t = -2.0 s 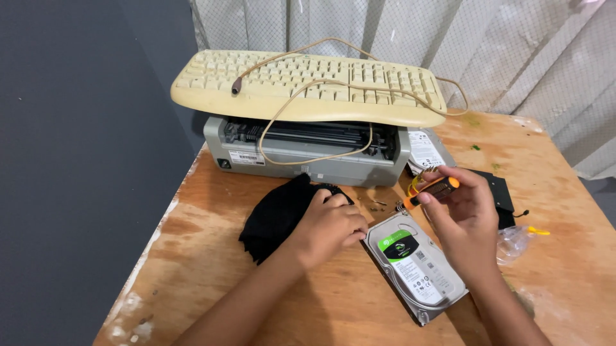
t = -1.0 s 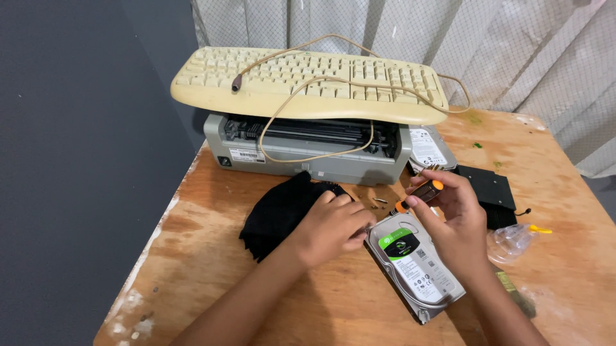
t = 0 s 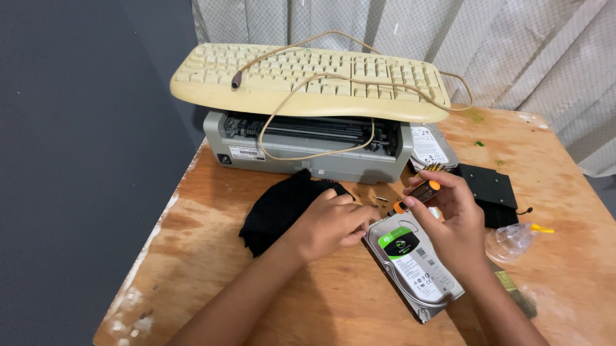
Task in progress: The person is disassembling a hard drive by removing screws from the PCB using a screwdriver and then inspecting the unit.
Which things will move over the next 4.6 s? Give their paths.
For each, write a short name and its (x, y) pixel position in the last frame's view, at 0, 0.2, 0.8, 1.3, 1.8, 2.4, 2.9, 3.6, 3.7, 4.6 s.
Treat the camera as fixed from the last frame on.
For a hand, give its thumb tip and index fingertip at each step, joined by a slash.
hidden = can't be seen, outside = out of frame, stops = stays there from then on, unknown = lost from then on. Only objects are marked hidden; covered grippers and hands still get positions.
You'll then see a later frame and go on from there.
orange and black screwdriver: (420, 194) (419, 194) (418, 195) (438, 187) (514, 191) (435, 204) (426, 203) (415, 188) (418, 189) (407, 187)
hard drive with green label: (413, 264) (413, 264) (413, 264) (413, 264) (422, 271) (409, 252) (405, 251) stops
left hand: (364, 234)/(366, 225) (365, 232)/(367, 221) (366, 235)/(369, 224) (345, 225)/(349, 209) (399, 301)/(441, 219) (422, 295)/(409, 202) (387, 287)/(379, 196) (389, 287)/(378, 197) (388, 286)/(379, 197) (399, 238)/(388, 188)
right hand: (404, 201)/(422, 172) (403, 201)/(420, 173) (403, 201)/(420, 173) (420, 194)/(444, 164) (507, 192)/(543, 169) (429, 212)/(455, 191) (418, 213)/(443, 190) (400, 199)/(420, 164) (404, 196)/(425, 170) (393, 199)/(410, 166)

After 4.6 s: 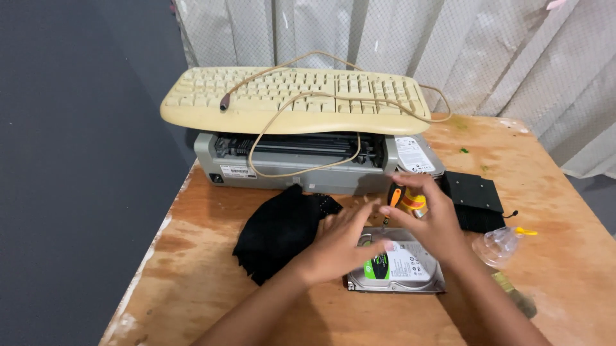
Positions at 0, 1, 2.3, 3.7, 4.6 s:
orange and black screwdriver: (394, 197) (400, 200) (399, 199) (429, 186) (437, 183)
left hand: (388, 247)/(376, 199) (398, 202)/(400, 187) (404, 217)/(394, 180) (377, 221)/(383, 214) (393, 222)/(382, 218)
right hand: (381, 209)/(395, 176) (403, 199)/(406, 179) (398, 204)/(404, 181) (429, 196)/(437, 162) (437, 188)/(448, 161)

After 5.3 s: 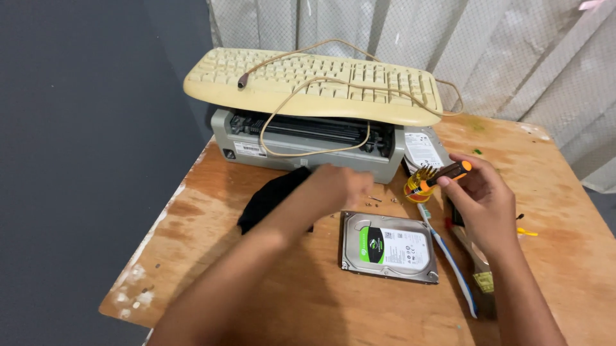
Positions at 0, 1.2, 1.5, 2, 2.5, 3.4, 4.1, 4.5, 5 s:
orange and black screwdriver: (444, 177) (434, 181) (425, 183) (422, 184) (418, 182) (409, 180) stops
left hand: (351, 202)/(366, 197) (394, 280)/(371, 224) (394, 284)/(368, 227) (397, 285)/(370, 225) stops
right hand: (441, 181)/(451, 157) (432, 185)/(445, 165) (418, 191)/(434, 168) (418, 191)/(433, 168) (405, 188)/(430, 164) (411, 185)/(408, 162) (408, 184)/(421, 165) (402, 182)/(417, 161) (403, 181)/(422, 160)

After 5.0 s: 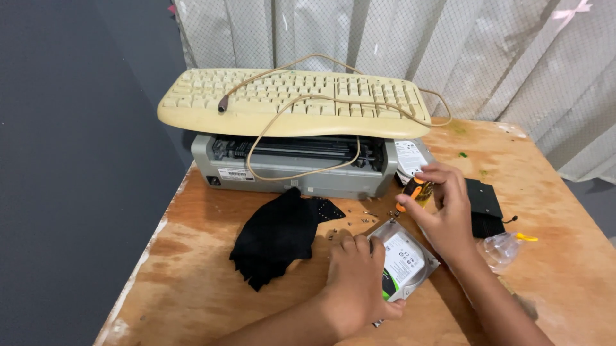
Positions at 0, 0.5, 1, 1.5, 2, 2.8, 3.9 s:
orange and black screwdriver: (409, 193) (409, 196) (412, 193) (412, 188) (419, 192) (414, 188) (442, 174)
left hand: (405, 306)/(370, 241) (407, 307)/(372, 243) (408, 200)/(413, 175) (412, 203)/(411, 170) (415, 210)/(410, 164) (411, 210)/(412, 173) (369, 206)/(375, 211)
right hand: (400, 198)/(418, 176) (409, 190)/(419, 179) (414, 193)/(422, 175) (415, 189)/(420, 172) (409, 196)/(418, 175) (414, 196)/(420, 163) (441, 181)/(455, 157)

